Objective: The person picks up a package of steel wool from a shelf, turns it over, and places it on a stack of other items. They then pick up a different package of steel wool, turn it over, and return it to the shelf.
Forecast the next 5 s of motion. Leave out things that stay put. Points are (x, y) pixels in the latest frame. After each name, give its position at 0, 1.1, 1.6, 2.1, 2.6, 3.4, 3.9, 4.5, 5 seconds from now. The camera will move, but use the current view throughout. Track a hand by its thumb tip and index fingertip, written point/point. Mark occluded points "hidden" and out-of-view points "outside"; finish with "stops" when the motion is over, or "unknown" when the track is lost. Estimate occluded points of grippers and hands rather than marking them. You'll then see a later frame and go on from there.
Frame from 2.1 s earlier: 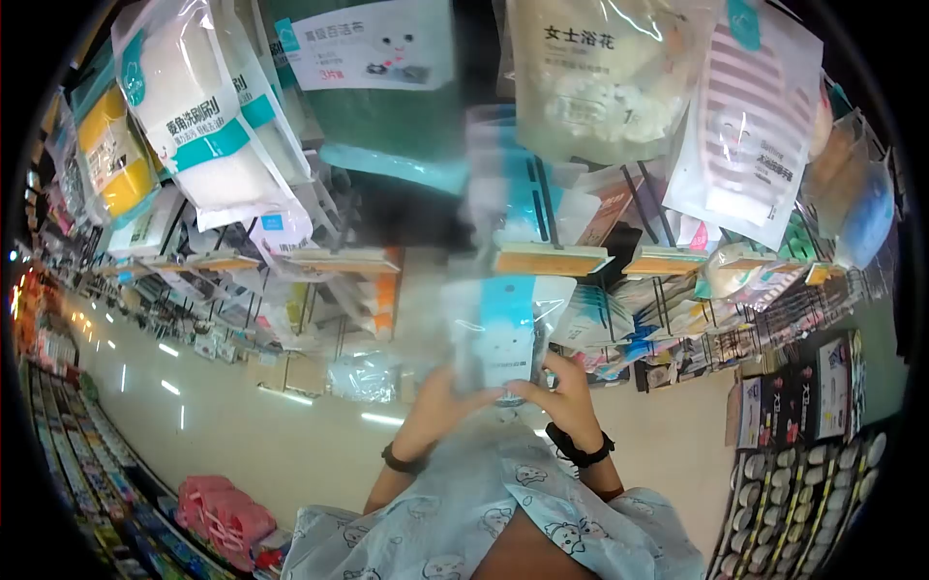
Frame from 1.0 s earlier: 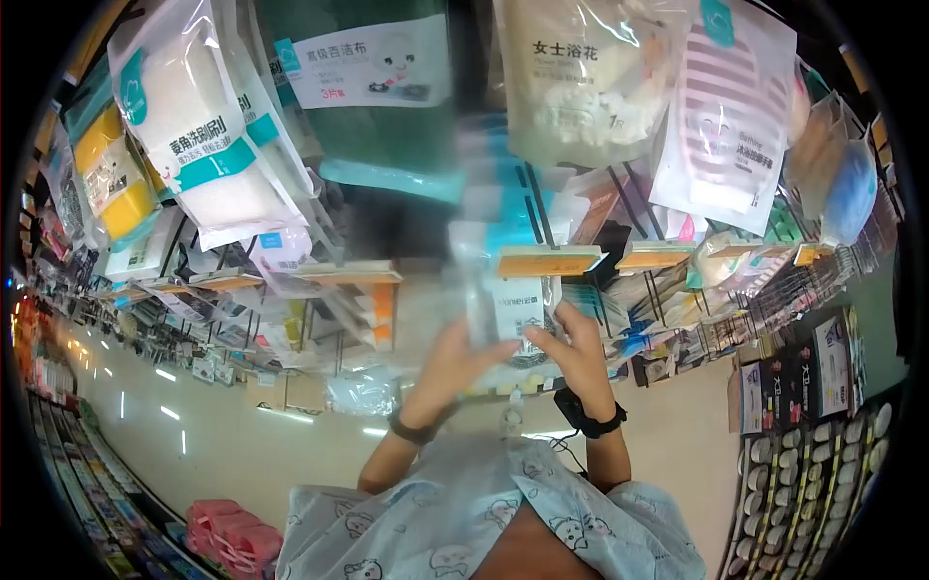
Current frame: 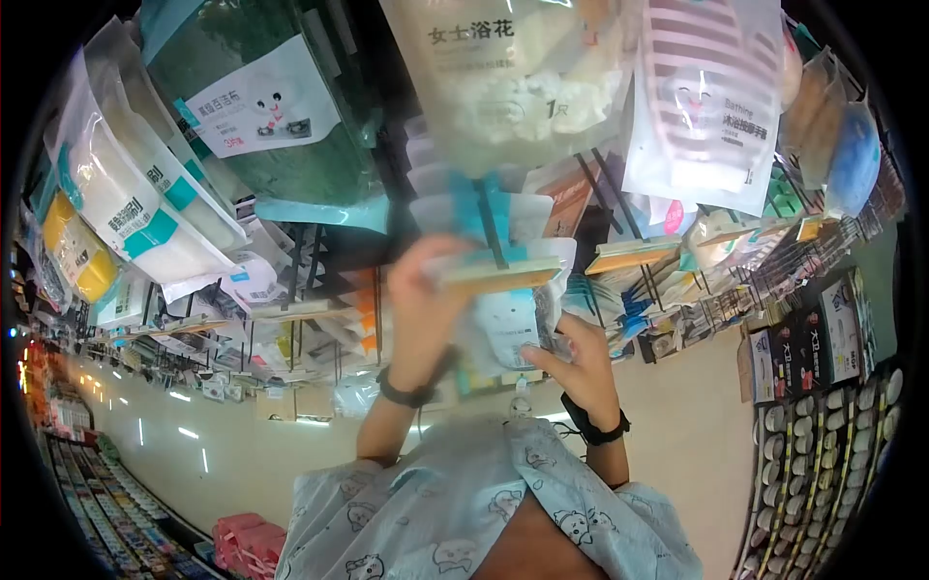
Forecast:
small steel wool pack with blue and white label: (509, 316) (488, 283) (489, 296) stops
left hand: (480, 271)/(468, 260) (456, 281)/(405, 246) (447, 371)/(435, 347) (470, 404)/(474, 396) (658, 434)/(660, 426) (806, 446)/(802, 446) (825, 435)/(821, 433) (849, 407)/(846, 407) (866, 362)/(866, 361)
right hand: (527, 353)/(533, 320) (502, 309)/(513, 285) (512, 376)/(530, 353) (540, 415)/(546, 405) (640, 463)/(649, 448) (769, 469)/(770, 468) (796, 459)/(794, 460) (839, 429)/(840, 430) (859, 383)/(859, 383)

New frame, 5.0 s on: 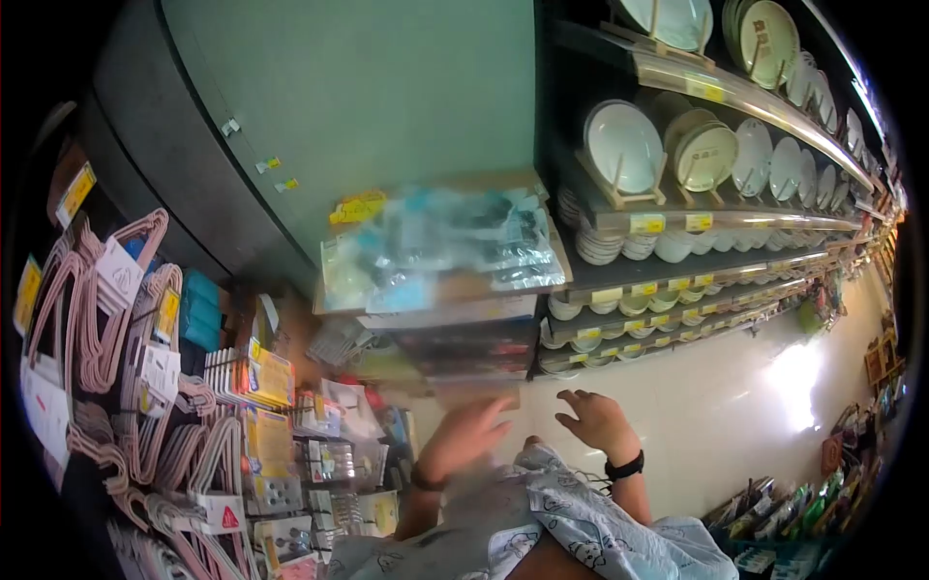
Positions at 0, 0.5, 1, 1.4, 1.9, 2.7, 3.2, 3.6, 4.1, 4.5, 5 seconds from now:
wide steel wool pack with blue and white label: (520, 264) (520, 264) (518, 251) (492, 266) (368, 481) outside outside hidden hidden hidden hidden
left hand: (512, 427)/(512, 403) (511, 269)/(501, 248) (502, 253)/(486, 240) (496, 316)/(481, 282) (412, 521)/(380, 506) outside outside unknown
right hand: (560, 419)/(563, 398) (556, 268)/(562, 266) (538, 245)/(546, 244) (490, 297)/(502, 295) (430, 545)/(431, 542) outside unknown

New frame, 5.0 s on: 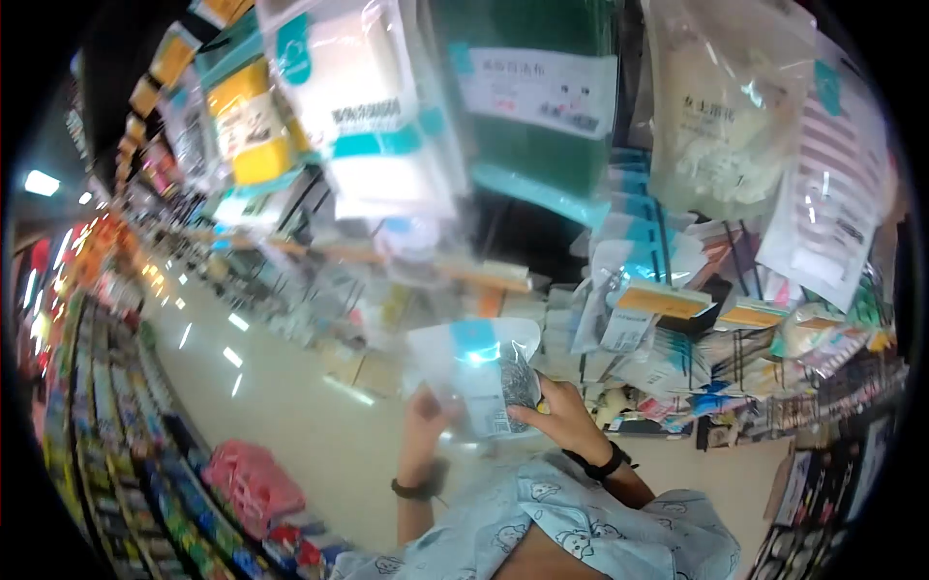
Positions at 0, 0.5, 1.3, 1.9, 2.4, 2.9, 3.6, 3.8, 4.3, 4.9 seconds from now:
wide steel wool pack with blue and white label: (482, 380) (475, 310) (481, 329) (502, 329) (506, 335) (507, 323) (509, 313) (512, 308) (515, 280) (527, 223)
left hand: (462, 408)/(454, 381) (460, 327)/(463, 284) (460, 307)/(467, 282) (485, 270)/(485, 247) (488, 277)/(482, 259) (482, 274)/(478, 250) (485, 254)/(487, 243) (483, 242)/(483, 229) (493, 265)/(490, 231) (518, 280)/(503, 224)
right hand: (512, 413)/(519, 376) (500, 345)/(531, 328) (520, 373)/(546, 343) (526, 363)/(556, 345) (528, 376)/(557, 353) (536, 363)/(565, 335) (536, 347)/(564, 318) (536, 344)/(568, 316) (525, 304)/(548, 296) (538, 237)/(555, 232)

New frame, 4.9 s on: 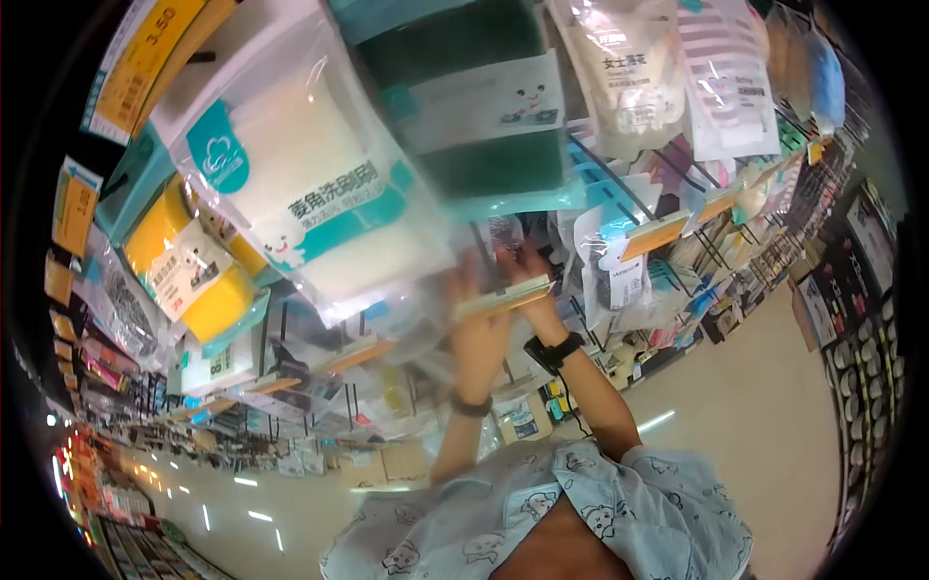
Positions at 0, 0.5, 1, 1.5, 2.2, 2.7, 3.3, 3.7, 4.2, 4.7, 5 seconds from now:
wide steel wool pack with blue and white label: (491, 242) (486, 233) (481, 225) stops
left hand: (510, 297)/(469, 255) (531, 332)/(519, 294) (686, 391)/(684, 382) (804, 402)/(803, 406) (869, 341)/(868, 345) (887, 286)/(886, 292) (894, 258)/(893, 262) (894, 235)/(894, 239) unknown
right hand: (499, 251)/(508, 239) (525, 291)/(533, 262) (684, 380)/(677, 368) (813, 401)/(807, 397) (867, 343)/(866, 342) (881, 303)/(881, 300) (887, 276)/(886, 277) unknown

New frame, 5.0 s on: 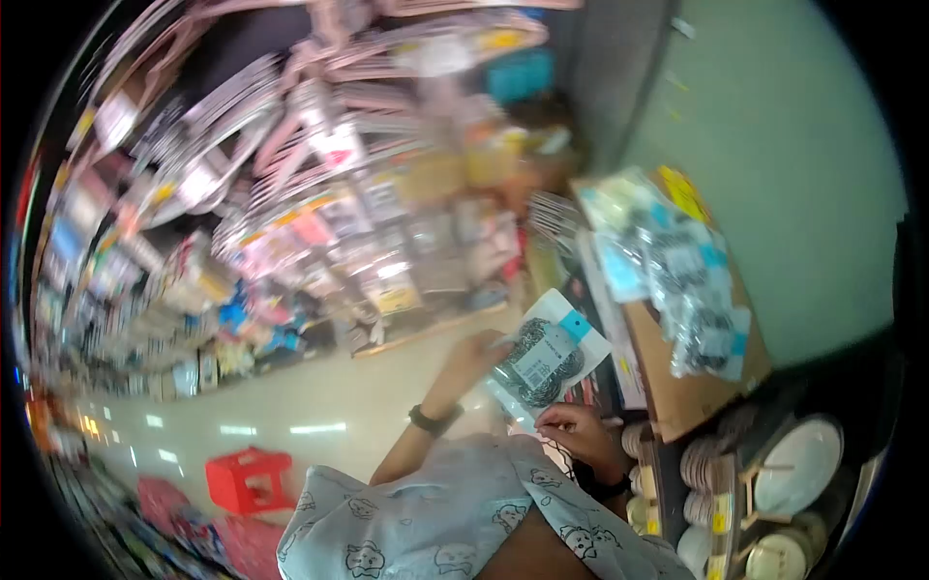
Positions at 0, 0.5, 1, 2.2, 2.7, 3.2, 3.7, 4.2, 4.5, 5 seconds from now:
wide steel wool pack with blue and white label: (541, 360) (282, 416) (218, 415) (126, 366) (115, 369) (97, 335) (93, 326) (86, 324) stops
left hand: (506, 349)/(507, 340) (267, 448)/(260, 440) (207, 446)/(197, 440) (123, 385)/(121, 385) (111, 385)/(112, 385) (92, 352)/(90, 348) (87, 333)/(87, 324) (83, 329)/(84, 317) stops
right hand: (539, 430)/(537, 424) (309, 440)/(304, 438) (231, 418)/(227, 408) (130, 359)/(131, 356) (119, 363)/(120, 360) (105, 341)/(104, 333) (99, 335)/(99, 325) (90, 334)/(89, 325) stops

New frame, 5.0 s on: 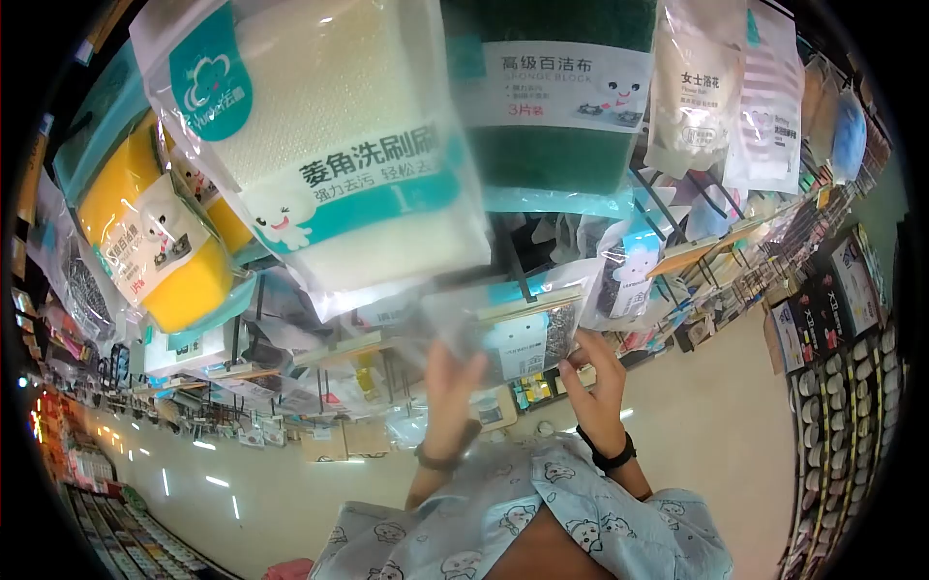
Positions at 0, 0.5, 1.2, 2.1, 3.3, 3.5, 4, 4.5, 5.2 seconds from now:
wide steel wool pack with blue and white label: (523, 333) (515, 296) (498, 256) (512, 236) hidden hidden hidden hidden hidden
left hand: (483, 360)/(455, 314) (476, 327)/(452, 297) (486, 310)/(453, 267) (580, 370)/(584, 358) (821, 422)/(820, 420) (839, 405)/(836, 401) (862, 365)/(860, 363) (867, 338)/(866, 338) (877, 287)/(875, 286)
right hand: (566, 368)/(574, 335) (553, 330)/(560, 303) (519, 249)/(529, 232) (577, 387)/(576, 367) (816, 429)/(816, 424) (837, 412)/(837, 409) (861, 368)/(860, 364) (865, 346)/(864, 344) (875, 292)/(874, 288)

